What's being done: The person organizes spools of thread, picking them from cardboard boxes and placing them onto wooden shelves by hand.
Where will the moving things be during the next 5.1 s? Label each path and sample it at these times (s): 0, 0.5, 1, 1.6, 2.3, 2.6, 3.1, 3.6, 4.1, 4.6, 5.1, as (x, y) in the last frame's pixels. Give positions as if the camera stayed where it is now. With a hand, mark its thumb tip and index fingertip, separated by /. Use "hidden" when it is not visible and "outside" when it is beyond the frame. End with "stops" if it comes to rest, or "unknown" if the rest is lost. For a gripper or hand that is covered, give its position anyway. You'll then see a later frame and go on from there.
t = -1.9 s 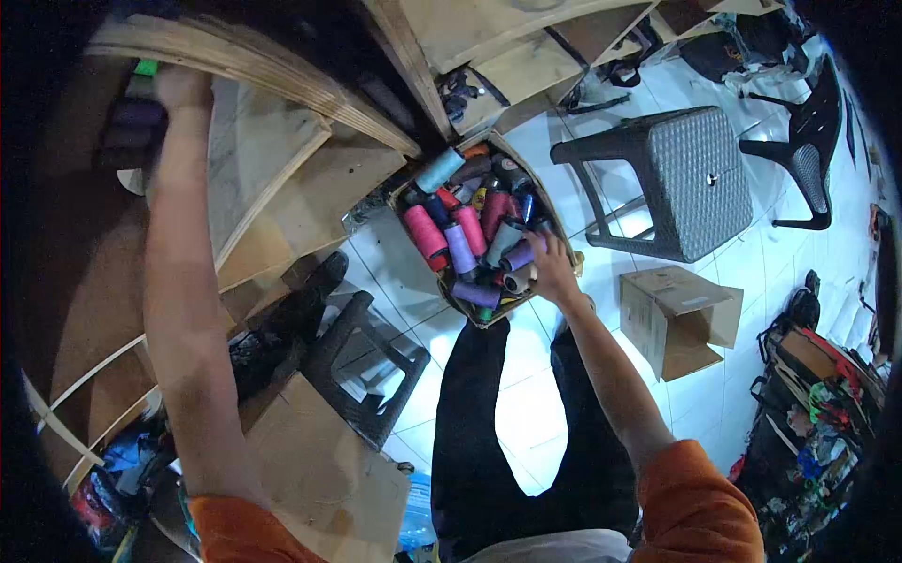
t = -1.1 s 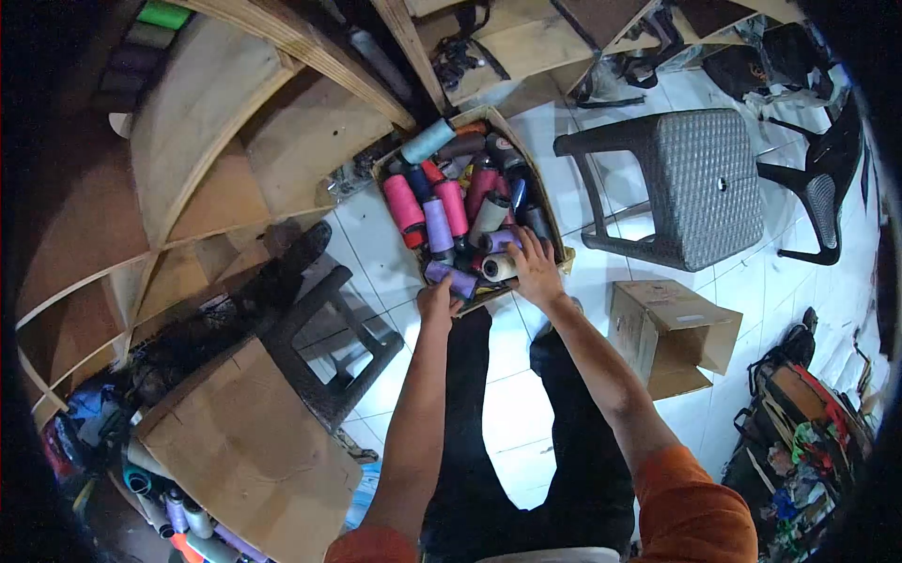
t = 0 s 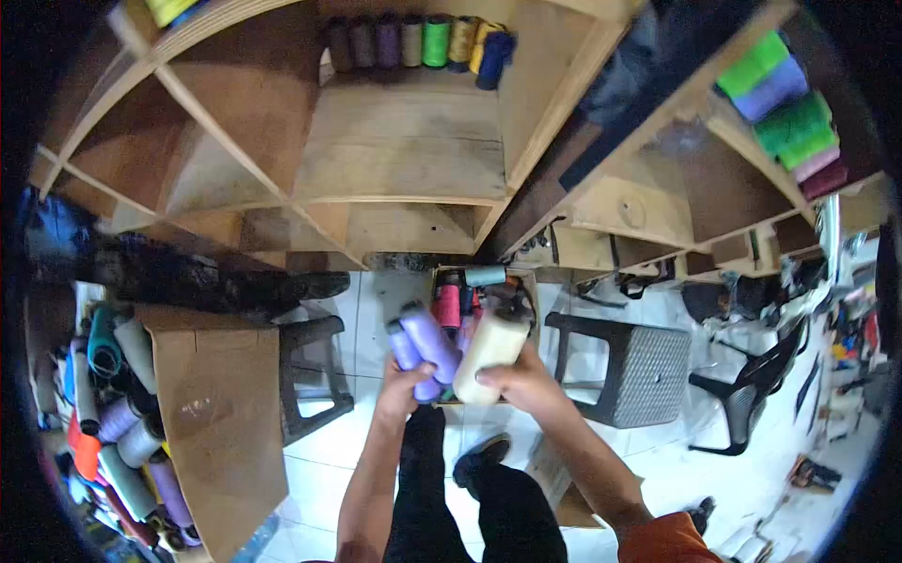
purple thread spool: (409, 358) (378, 346) (364, 327) (340, 249) (344, 262) (352, 237) (355, 52) (398, 59) hidden hidden hidden
purple thread spool: (430, 342) (394, 325) (381, 305) (357, 172) (427, 59) stops
cream thread spool: (490, 355) (444, 76) (451, 66) stops
lavender thread spool: (464, 335) (464, 335) (464, 335) (464, 335) (464, 335) (464, 335) (464, 335) (464, 335) (464, 335) (461, 345) (499, 349)
grey thread spool: (495, 350) (495, 350) (495, 350) (495, 350) (495, 350) hidden hidden hidden (489, 352) (496, 358) (520, 352)
left hand: (433, 368)/(428, 338) (403, 355)/(397, 326) (388, 327)/(378, 303) (366, 253)/(335, 240) (355, 271)/(339, 243) (374, 255)/(333, 221) (363, 218)/(284, 184) (368, 302)/(328, 274) (438, 366)/(425, 359) (465, 364)/(448, 357) (495, 388)/(493, 360)
right hand: (475, 376)/(472, 330) (434, 70)/(459, 49) (440, 59)/(459, 34) (363, 150)/(359, 118) (419, 43)/(435, 21) (379, 50)/(402, 29) (373, 27)/(386, 12) (401, 38)/(422, 17) (489, 351)/(484, 336) (510, 353)/(497, 341) (522, 360)/(506, 352)

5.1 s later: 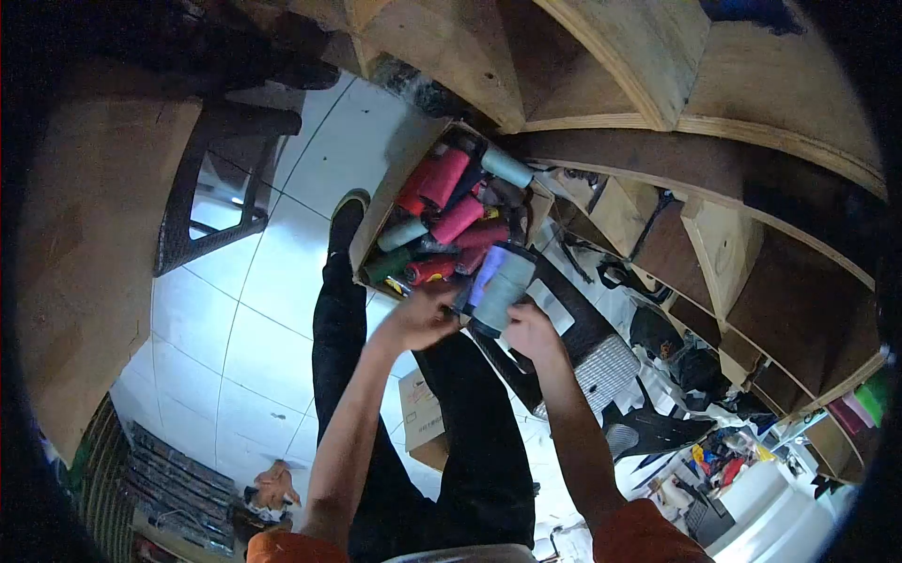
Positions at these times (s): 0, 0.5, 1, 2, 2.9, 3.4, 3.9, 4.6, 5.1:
lavender thread spool: (485, 276) (503, 306) (411, 222) (359, 155) outside hidden hidden hidden hidden
grey thread spool: (503, 290) (521, 330) (454, 334) hidden hidden hidden hidden hidden hidden
large pink thread spool: (444, 176) (452, 162) (390, 265) (294, 188) outside (314, 26) outside hidden hidden
left hand: (452, 321)/(472, 286) (460, 191)/(440, 159) (403, 288)/(434, 193) (311, 203)/(353, 109) outside (396, 43)/outside outside (542, 70)/outside (422, 183)/(412, 106)
right hand: (506, 309)/(490, 284) (526, 355)/(509, 319) (487, 418)/(437, 257) unknown

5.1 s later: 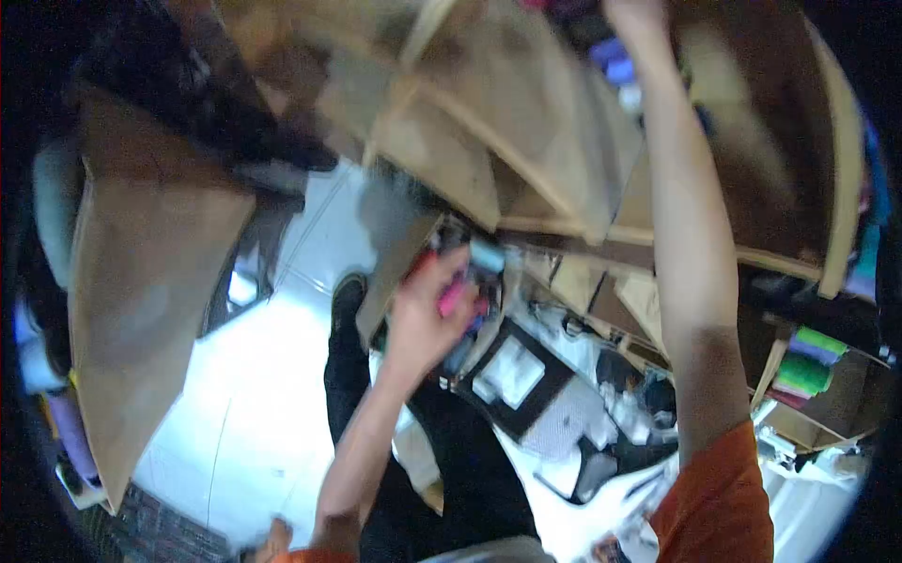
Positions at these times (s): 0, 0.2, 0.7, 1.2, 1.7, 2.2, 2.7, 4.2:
pink thread spool: (448, 296) (448, 296) (458, 295) (462, 296) (471, 287) (473, 284) (436, 317) (463, 331)
maroon thread spool: hidden (471, 309) (471, 309) (519, 320) (493, 261) (487, 245) (533, 289) (588, 412)
light blue thread spool: (486, 256) (486, 256) (486, 256) (486, 256) (484, 257) (481, 257) (502, 295) (530, 342)
navy thread spool: hidden (447, 274) (447, 274) (447, 274) (459, 268) (462, 266) (462, 291) hidden
left hand: (466, 297)/(459, 255) (387, 290)/(384, 269) (448, 309)/(444, 298) (462, 314)/(450, 299) (469, 303)/(456, 280) (472, 300)/(457, 277) (443, 326)/(438, 314) (490, 368)/(509, 341)
right hand: outside (529, 199)/(518, 197) (484, 302)/(481, 293) (506, 338)/(514, 327) (489, 270)/(494, 255) (486, 254)/(485, 248) (539, 304)/(533, 277) (600, 429)/(543, 394)

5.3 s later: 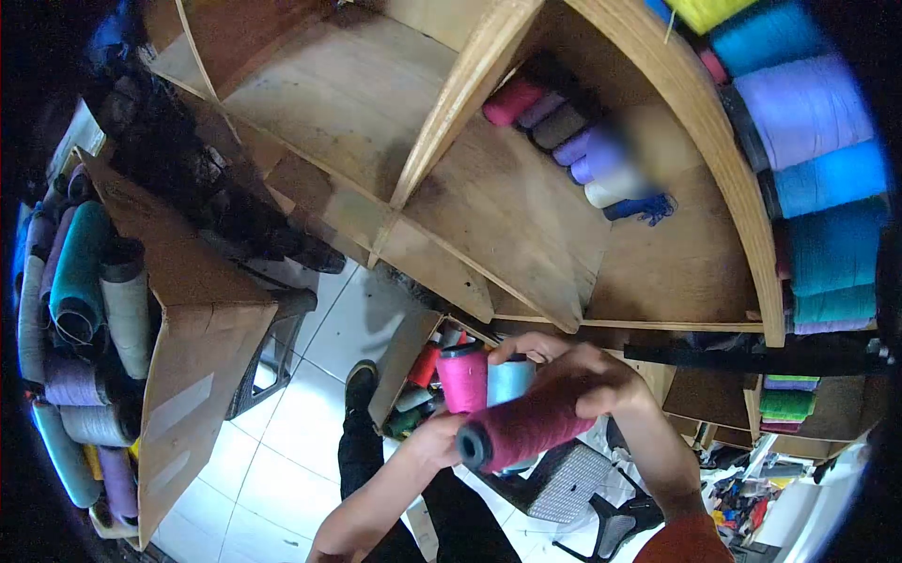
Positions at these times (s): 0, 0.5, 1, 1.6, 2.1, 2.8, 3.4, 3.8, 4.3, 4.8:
pink thread spool: (464, 380) (473, 385) (451, 407) (401, 393) (376, 382) (422, 358) (414, 374) (448, 382) (432, 358) (436, 343)
maroon thread spool: (528, 424) (518, 414) (509, 395) (525, 115) (500, 115) stops
light blue thread spool: (510, 387) (512, 456) (515, 441) (458, 393) (427, 379) (539, 261) (530, 126) stops
navy thread spool: hidden hidden hidden (481, 374) (452, 364) (424, 309) (412, 328) (465, 335) (562, 150) (556, 145)
left hand: (479, 411)/(503, 402) (491, 407)/(518, 394) (453, 441)/(493, 396) (406, 425)/(450, 363) (384, 413)/(420, 357) (457, 400)/(450, 328) (449, 408)/(442, 348) (457, 423)/(465, 376) (462, 394)/(449, 375) (468, 377)/(444, 338)
right hand: (592, 414)/(531, 411) (554, 431)/(533, 394) (556, 397)/(494, 377) (494, 132)/(511, 134) (467, 126)/(499, 133) (535, 283)/(531, 270) (512, 137)/(541, 141) (470, 358)/(472, 339) (560, 137)/(568, 139) (536, 215)/(548, 185)

